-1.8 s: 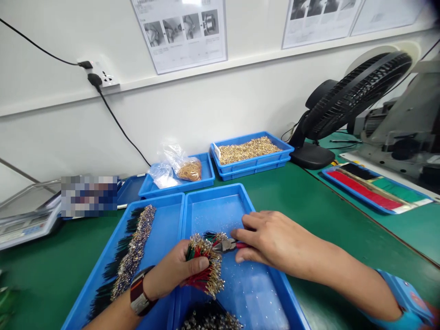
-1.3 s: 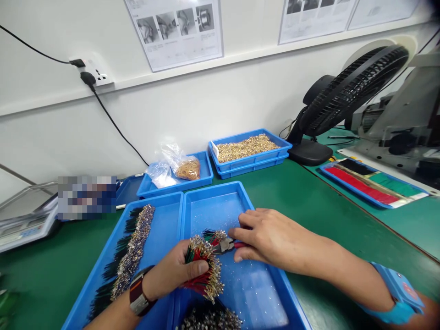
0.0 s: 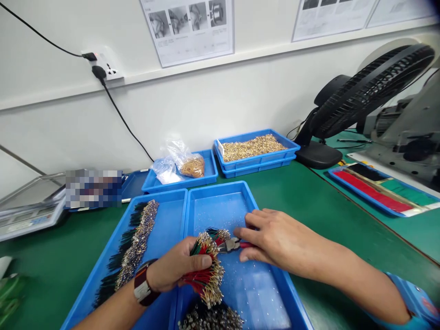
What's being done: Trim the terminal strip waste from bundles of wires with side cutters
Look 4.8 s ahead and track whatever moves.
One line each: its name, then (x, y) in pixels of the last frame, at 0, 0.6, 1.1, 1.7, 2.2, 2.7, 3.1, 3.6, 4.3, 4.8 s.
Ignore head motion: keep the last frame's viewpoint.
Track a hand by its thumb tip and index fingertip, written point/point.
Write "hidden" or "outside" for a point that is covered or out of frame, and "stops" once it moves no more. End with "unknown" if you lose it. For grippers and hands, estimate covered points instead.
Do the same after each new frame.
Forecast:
red-handled side cutters: (239, 245) (241, 240) (240, 241) (240, 241) (239, 250) (242, 253) (240, 249) (240, 255) (240, 250) (241, 249)
left hand: (214, 257)/(212, 264) (215, 249)/(219, 249) (213, 255)/(220, 252) (213, 256)/(220, 256) (209, 263)/(218, 261) (212, 261)/(216, 263) (209, 268)/(217, 263) (211, 271)/(219, 268) (214, 267)/(226, 258) (214, 258)/(215, 264)
right hand: (239, 258)/(246, 243) (239, 252)/(250, 242) (239, 255)/(245, 240) (240, 257)/(249, 244) (239, 266)/(244, 249) (242, 268)/(253, 257) (240, 263)/(246, 247) (240, 273)/(244, 254) (239, 265)/(247, 249) (242, 264)/(253, 252)

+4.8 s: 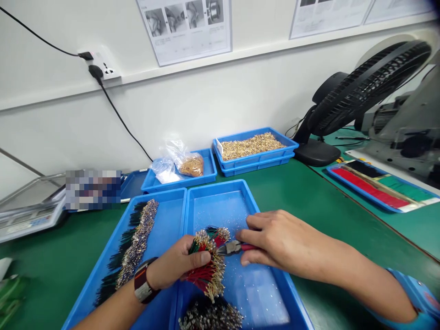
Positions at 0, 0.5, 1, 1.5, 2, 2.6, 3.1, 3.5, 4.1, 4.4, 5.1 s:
bundle of red and green wires with gold terminals: (205, 265) (204, 273) (205, 278) (208, 264) (207, 262) (206, 258) (203, 272) (199, 279) (206, 260) (206, 264) (206, 258)
red-handled side cutters: (240, 247) (240, 247) (240, 251) (242, 249) (238, 240) (237, 249) (239, 250) (238, 256) (240, 246) (239, 243) (238, 251)
left hand: (213, 256)/(215, 262) (210, 269)/(217, 265) (213, 274)/(219, 272) (216, 253)/(216, 257) (219, 251)/(214, 257) (216, 241)/(210, 255) (218, 262)/(203, 273) (215, 269)/(198, 279) (217, 248)/(209, 260) (217, 253)/(212, 259) (217, 244)/(212, 254)
right hand: (241, 262)/(252, 249) (240, 263)/(245, 245) (241, 268)/(241, 247) (242, 263)/(249, 249) (239, 253)/(242, 236) (238, 260)/(248, 250) (238, 262)/(245, 246) (240, 268)/(246, 254) (239, 260)/(248, 248) (238, 255)/(244, 240) (238, 263)/(248, 252)

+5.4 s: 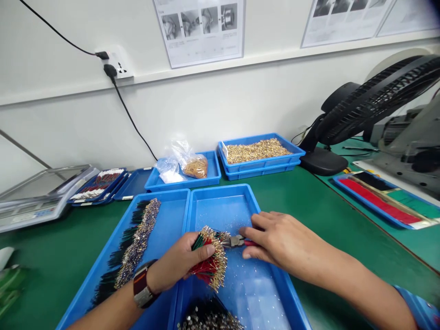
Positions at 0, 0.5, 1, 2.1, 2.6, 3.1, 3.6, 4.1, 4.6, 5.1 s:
bundle of red and green wires with gold terminals: (208, 258) (208, 261) (207, 261) (206, 272) (208, 270) (205, 272) (205, 273) (210, 269) stops
red-handled side cutters: (243, 242) (241, 246) (243, 245) (243, 252) (243, 253) (243, 251) (241, 255) (242, 246) stops
left hand: (218, 246)/(212, 254) (218, 244)/(213, 252) (216, 249)/(214, 254) (216, 264)/(220, 261) (217, 258)/(216, 260) (215, 263)/(221, 260) (214, 265)/(219, 262) (222, 260)/(225, 261) (221, 260)/(224, 259) (218, 256)/(220, 260)
right hand: (242, 256)/(248, 242) (241, 261)/(249, 248) (241, 260)/(247, 244) (242, 266)/(248, 252) (243, 268)/(252, 255) (241, 266)/(248, 250) (240, 271)/(245, 253) (241, 261)/(247, 246) (239, 260)/(246, 245) (240, 265)/(249, 251)

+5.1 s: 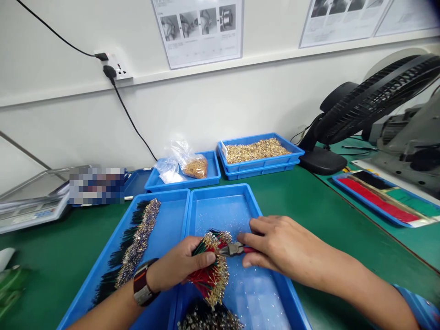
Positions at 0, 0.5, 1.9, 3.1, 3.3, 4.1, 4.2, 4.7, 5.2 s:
bundle of red and green wires with gold terminals: (208, 267) (207, 280) (209, 266) (209, 263) (209, 265) (208, 268) (208, 270) (207, 278) (209, 275)
left hand: (218, 255)/(219, 259) (217, 270)/(223, 271) (218, 248)/(220, 257) (219, 246)/(224, 252) (220, 251)/(223, 258) (219, 252)/(218, 263) (219, 256)/(220, 265) (217, 267)/(225, 263) (218, 266)/(222, 265)
right hand: (240, 264)/(248, 250) (240, 271)/(245, 254) (241, 261)/(250, 248) (242, 262)/(252, 252) (242, 259)/(248, 245) (242, 265)/(253, 255) (242, 265)/(253, 254) (242, 268)/(250, 255) (244, 267)/(255, 258)

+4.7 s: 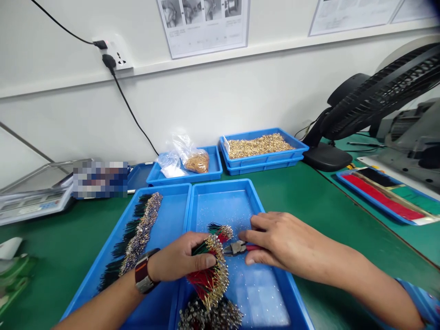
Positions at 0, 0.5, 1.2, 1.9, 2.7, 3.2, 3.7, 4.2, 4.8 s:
red-handled side cutters: (245, 247) (246, 248) (244, 249) (245, 238) (245, 245) (244, 249) (245, 239) (242, 243) (244, 239)
left hand: (219, 260)/(227, 256) (219, 258)/(223, 258) (217, 265)/(229, 259) (222, 254)/(226, 255) (220, 248)/(223, 254) (219, 261)/(228, 260) (221, 252)/(226, 256) (218, 247)/(223, 256) (220, 252)/(225, 257)
right hand: (244, 261)/(252, 249) (246, 260)/(256, 252) (242, 265)/(242, 245) (243, 253)/(249, 238) (243, 260)/(253, 247) (243, 264)/(245, 246) (243, 253)/(250, 240) (242, 257)/(250, 244) (243, 254)/(248, 239)

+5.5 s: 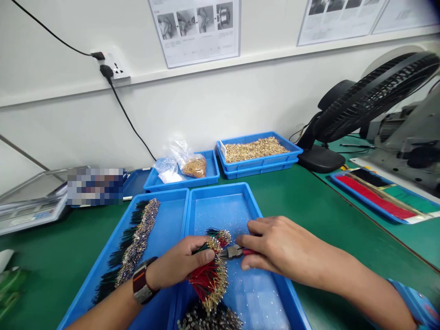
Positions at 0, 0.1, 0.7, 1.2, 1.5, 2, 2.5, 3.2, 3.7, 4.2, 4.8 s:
bundle of red and green wires with gold terminals: (208, 271) (206, 275) (204, 284) (203, 286) (202, 289) (202, 290) (204, 284) (207, 284) (205, 287) (207, 274) (206, 279)
left hand: (218, 251)/(221, 260) (217, 257)/(222, 263) (215, 266)/(219, 273) (214, 266)/(221, 268) (213, 272)/(220, 274) (213, 272)/(221, 274) (215, 267)/(223, 269) (217, 267)/(223, 271) (214, 271)/(226, 277) (215, 250)/(220, 259) (217, 254)/(214, 266)
right hand: (241, 265)/(251, 254) (242, 262)/(250, 249) (240, 272)/(247, 256) (243, 263)/(251, 250) (242, 266)/(247, 252) (242, 269)/(243, 251) (243, 268)/(252, 255) (243, 274)/(252, 261) (241, 265)/(245, 248) stops

